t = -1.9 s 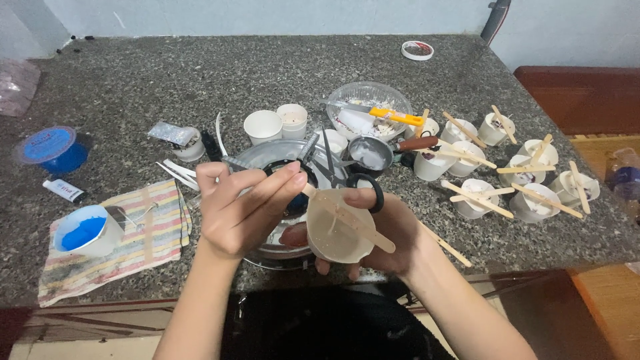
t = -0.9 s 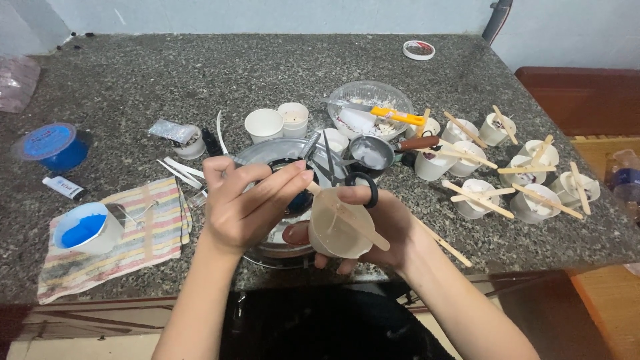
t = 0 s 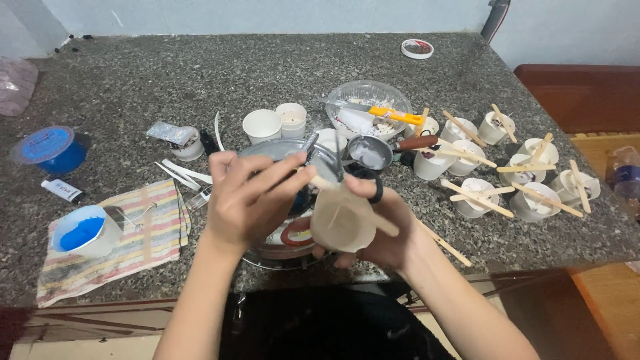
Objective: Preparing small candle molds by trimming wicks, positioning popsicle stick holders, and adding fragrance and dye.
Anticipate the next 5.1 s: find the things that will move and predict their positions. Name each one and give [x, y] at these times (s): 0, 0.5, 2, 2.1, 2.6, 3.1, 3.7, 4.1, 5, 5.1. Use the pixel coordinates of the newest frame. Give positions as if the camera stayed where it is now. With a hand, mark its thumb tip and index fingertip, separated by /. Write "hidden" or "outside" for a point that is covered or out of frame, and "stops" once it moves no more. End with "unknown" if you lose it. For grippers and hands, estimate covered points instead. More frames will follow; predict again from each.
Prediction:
white paper cup with wax and wick: [343, 220] [344, 186] [327, 170] [330, 173] [328, 172] [329, 193] [338, 199] [328, 196] [322, 191] [320, 190]
wooden popsicle stick: [355, 206] [354, 176] [331, 160] [334, 163] [333, 163] [336, 189] [339, 191] [341, 189] [344, 190] [358, 190]
black-handled scissors: [350, 175] [382, 158] [377, 204] [376, 206] [386, 230] stops
left hand: [294, 176]/[313, 166] [334, 216]/[333, 155] [330, 206]/[317, 146] [331, 206]/[318, 150] [335, 208]/[319, 149] [331, 235]/[327, 198] [347, 234]/[343, 179] [352, 215]/[339, 183] [350, 213]/[330, 179] [347, 212]/[327, 177]
right hand: [347, 178]/[308, 200] [378, 150]/[318, 161] [424, 234]/[382, 197] [419, 232]/[379, 197] [388, 167]/[377, 167] [351, 149]/[338, 157] [336, 150]/[355, 169] [338, 146]/[351, 164] [341, 131]/[336, 154] [343, 131]/[334, 155]

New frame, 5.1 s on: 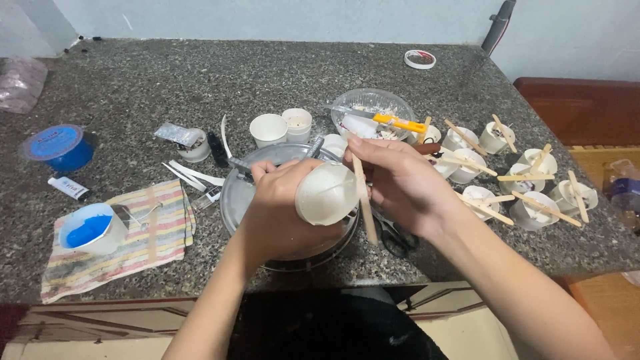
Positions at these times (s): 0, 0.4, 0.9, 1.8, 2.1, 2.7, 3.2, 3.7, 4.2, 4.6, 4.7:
white paper cup with wax and wick: [326, 194] [321, 190] [311, 186] [325, 197] [331, 210] [326, 202] stops
wooden popsicle stick: [363, 195] [400, 185] [405, 207] [427, 220] stops
left hand: [352, 216]/[333, 182] [347, 209]/[328, 169] [345, 199]/[314, 161] [346, 222]/[325, 151] [353, 235]/[343, 163] [349, 226]/[342, 159] stops
right hand: [350, 138]/[340, 160] [374, 140]/[372, 164] [402, 211]/[397, 207] [379, 204]/[377, 185] [343, 216]/[330, 194] [339, 210]/[333, 202] [334, 206]/[331, 196] [333, 203]/[346, 201] [333, 214]/[325, 193] [327, 202]/[334, 197] [327, 199]/[335, 193]

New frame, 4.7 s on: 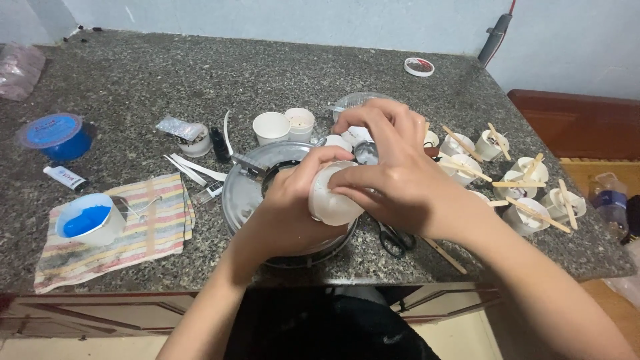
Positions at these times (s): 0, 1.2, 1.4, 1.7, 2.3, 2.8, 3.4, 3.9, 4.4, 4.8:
white paper cup with wax and wick: [332, 194] [332, 191] [332, 190] [345, 184] [416, 202] [410, 212] [410, 214] [428, 205] [454, 212] [415, 239]
black-handled scissors: [390, 232] [390, 232] [390, 232] [390, 232] [390, 232] [390, 232] [390, 232] [390, 232] [378, 224] [358, 226]
left hand: [351, 220]/[348, 159] [350, 219]/[345, 160] [349, 217]/[345, 161] [381, 228]/[357, 163] [439, 265]/[403, 175] [404, 215]/[405, 215] [407, 211]/[397, 217] [399, 198]/[399, 175] [393, 259]/[398, 260] [373, 260]/[372, 267]
right hand: [333, 194]/[341, 189] [339, 197]/[338, 189] [338, 196]/[329, 176] [375, 162]/[358, 128] [393, 234]/[393, 166] [386, 240]/[389, 180] [387, 242]/[392, 187] [406, 232]/[416, 181] [435, 226]/[445, 191] [400, 256]/[410, 222]

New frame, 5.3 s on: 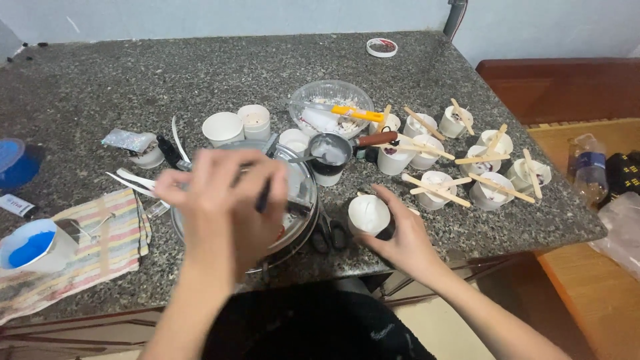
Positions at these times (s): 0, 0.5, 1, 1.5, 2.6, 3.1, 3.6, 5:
small amber glass bottle: [171, 154] [171, 154] [171, 154] [171, 154] [207, 150] [316, 171] [311, 183] [316, 194]
black dropper cap with glass pipette: [163, 142] [163, 142] [163, 142] hidden [180, 120] [318, 146] [321, 159] [329, 160]
left hand: [279, 165]/[280, 172] [187, 138]/[188, 137] [130, 145]/[139, 150] [164, 139]/[149, 126] [192, 142]/[200, 121] [326, 194]/[328, 160] [326, 188]/[331, 161] [333, 202]/[333, 178]
right hand: [357, 237]/[372, 186] [381, 143]/[373, 136] [370, 152]/[363, 144] [372, 150]/[361, 133] [304, 165]/[292, 130] [311, 190]/[326, 148] [316, 178]/[316, 148] [318, 145]/[316, 136]

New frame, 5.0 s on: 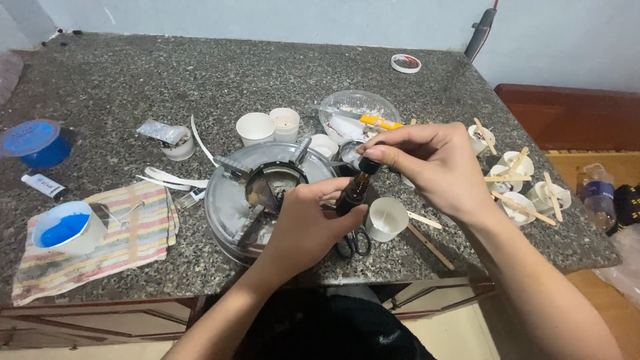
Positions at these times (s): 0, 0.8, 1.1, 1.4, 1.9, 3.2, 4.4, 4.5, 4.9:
small amber glass bottle: [351, 197] [346, 192] [345, 193] [344, 190] [325, 175] [322, 172] stops
black dropper cap with glass pipette: [369, 165] [363, 164] [376, 149] [382, 141] [412, 166] [415, 187] [401, 181] stops
left hand: [370, 206]/[369, 183] [365, 203]/[362, 178] [363, 201]/[359, 175] [361, 201]/[359, 173] [342, 188]/[336, 164] stops
right hand: [365, 150]/[363, 141] [363, 150]/[359, 140] [373, 134]/[373, 123] [385, 123]/[385, 114] [414, 155]/[414, 147] [412, 177]/[413, 169] [400, 171]/[400, 166] stops

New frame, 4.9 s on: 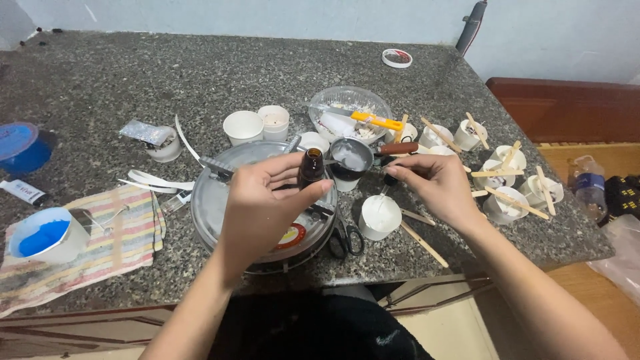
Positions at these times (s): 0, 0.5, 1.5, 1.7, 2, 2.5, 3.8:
small amber glass bottle: [312, 170] [311, 170] [338, 194] [340, 198] [339, 196] [340, 195] [337, 200]
black dropper cap with glass pipette: [391, 178] [391, 180] [369, 159] [350, 177] [348, 172] [351, 170] [344, 173]
left hand: [331, 187]/[324, 160] [329, 185]/[321, 159] [359, 204]/[356, 180] [360, 210]/[354, 185] [359, 207]/[351, 184] [365, 205]/[362, 194] [357, 211]/[366, 192]
right hand: [389, 170]/[389, 166] [388, 174]/[388, 170] [364, 148]/[367, 132] [342, 186]/[340, 154] [341, 191]/[334, 149] [349, 194]/[336, 163] [382, 167]/[363, 128]

